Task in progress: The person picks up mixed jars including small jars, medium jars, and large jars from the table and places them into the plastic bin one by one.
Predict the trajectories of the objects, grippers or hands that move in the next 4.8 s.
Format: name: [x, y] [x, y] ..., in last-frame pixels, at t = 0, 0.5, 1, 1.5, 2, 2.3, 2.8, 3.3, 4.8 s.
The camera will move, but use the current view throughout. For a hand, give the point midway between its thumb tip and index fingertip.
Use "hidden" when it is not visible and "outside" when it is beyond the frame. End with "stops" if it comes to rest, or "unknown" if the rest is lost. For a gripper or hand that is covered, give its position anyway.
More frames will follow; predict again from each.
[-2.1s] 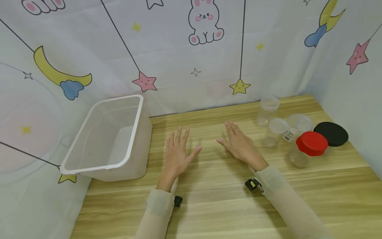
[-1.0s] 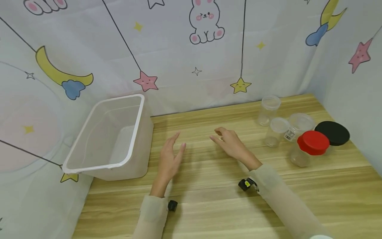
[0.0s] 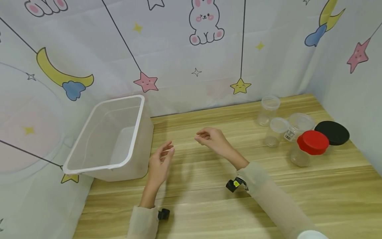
left hand: [170, 145] [163, 150] [151, 160] [138, 166] [111, 172] [96, 176] [83, 177] [71, 176] [63, 157]
right hand: [192, 136] [184, 137] [174, 139] [168, 142] [162, 144] [158, 144] [153, 145] [145, 146] [133, 143]

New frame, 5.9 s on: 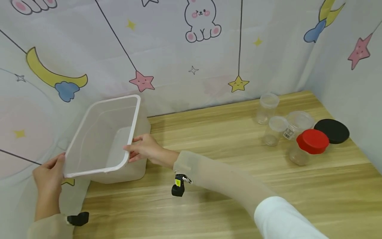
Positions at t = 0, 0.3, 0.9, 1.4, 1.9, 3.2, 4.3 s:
translucent white plastic bin: [107, 140] [108, 140] [108, 140] [109, 140] [110, 140] [113, 141] [115, 142]
left hand: [67, 153] [70, 152] [66, 152] [66, 152] [67, 153] [75, 153] [73, 155]
right hand: [123, 147] [125, 145] [126, 144] [127, 145] [128, 145] [132, 147] [134, 149]

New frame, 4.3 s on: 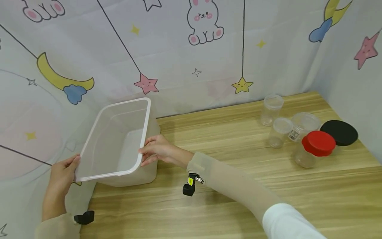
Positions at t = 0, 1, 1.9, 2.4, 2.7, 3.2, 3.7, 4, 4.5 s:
translucent white plastic bin: [120, 143] [122, 144] [125, 144] [126, 145] [127, 145] [128, 145] stops
left hand: [80, 155] [81, 157] [84, 158] [86, 158] [86, 158] [88, 158] [89, 159] stops
right hand: [138, 150] [141, 150] [145, 151] [147, 151] [148, 151] [149, 152] [151, 152] stops

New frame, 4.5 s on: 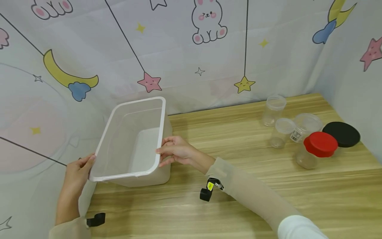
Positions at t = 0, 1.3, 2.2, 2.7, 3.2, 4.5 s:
translucent white plastic bin: [134, 142] [138, 142] [140, 142] [141, 143] [142, 142] [146, 142]
left hand: [94, 155] [98, 155] [99, 155] [101, 154] [102, 155] [106, 154]
right hand: [155, 150] [160, 150] [163, 150] [164, 150] [165, 150] [170, 149]

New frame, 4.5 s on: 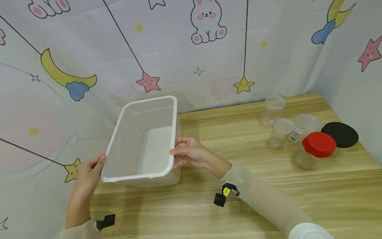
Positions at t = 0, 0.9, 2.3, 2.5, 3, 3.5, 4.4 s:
translucent white plastic bin: [144, 142] [147, 142] [149, 142] [149, 142] [149, 141] [149, 142] [152, 141]
left hand: [104, 154] [107, 154] [109, 153] [109, 153] [109, 153] [109, 153] [112, 153]
right hand: [169, 150] [172, 149] [175, 149] [174, 149] [175, 149] [175, 149] [178, 150]

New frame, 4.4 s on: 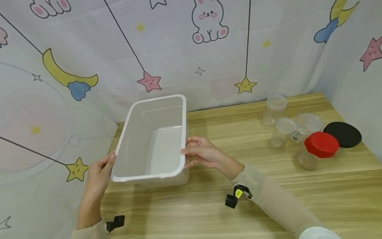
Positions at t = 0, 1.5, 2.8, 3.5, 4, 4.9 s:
translucent white plastic bin: [153, 141] [158, 141] [163, 141] [166, 141] [168, 141] [172, 140]
left hand: [113, 153] [118, 152] [124, 152] [127, 152] [129, 152] [133, 151]
right hand: [179, 150] [185, 149] [191, 149] [195, 150] [198, 149] [201, 149]

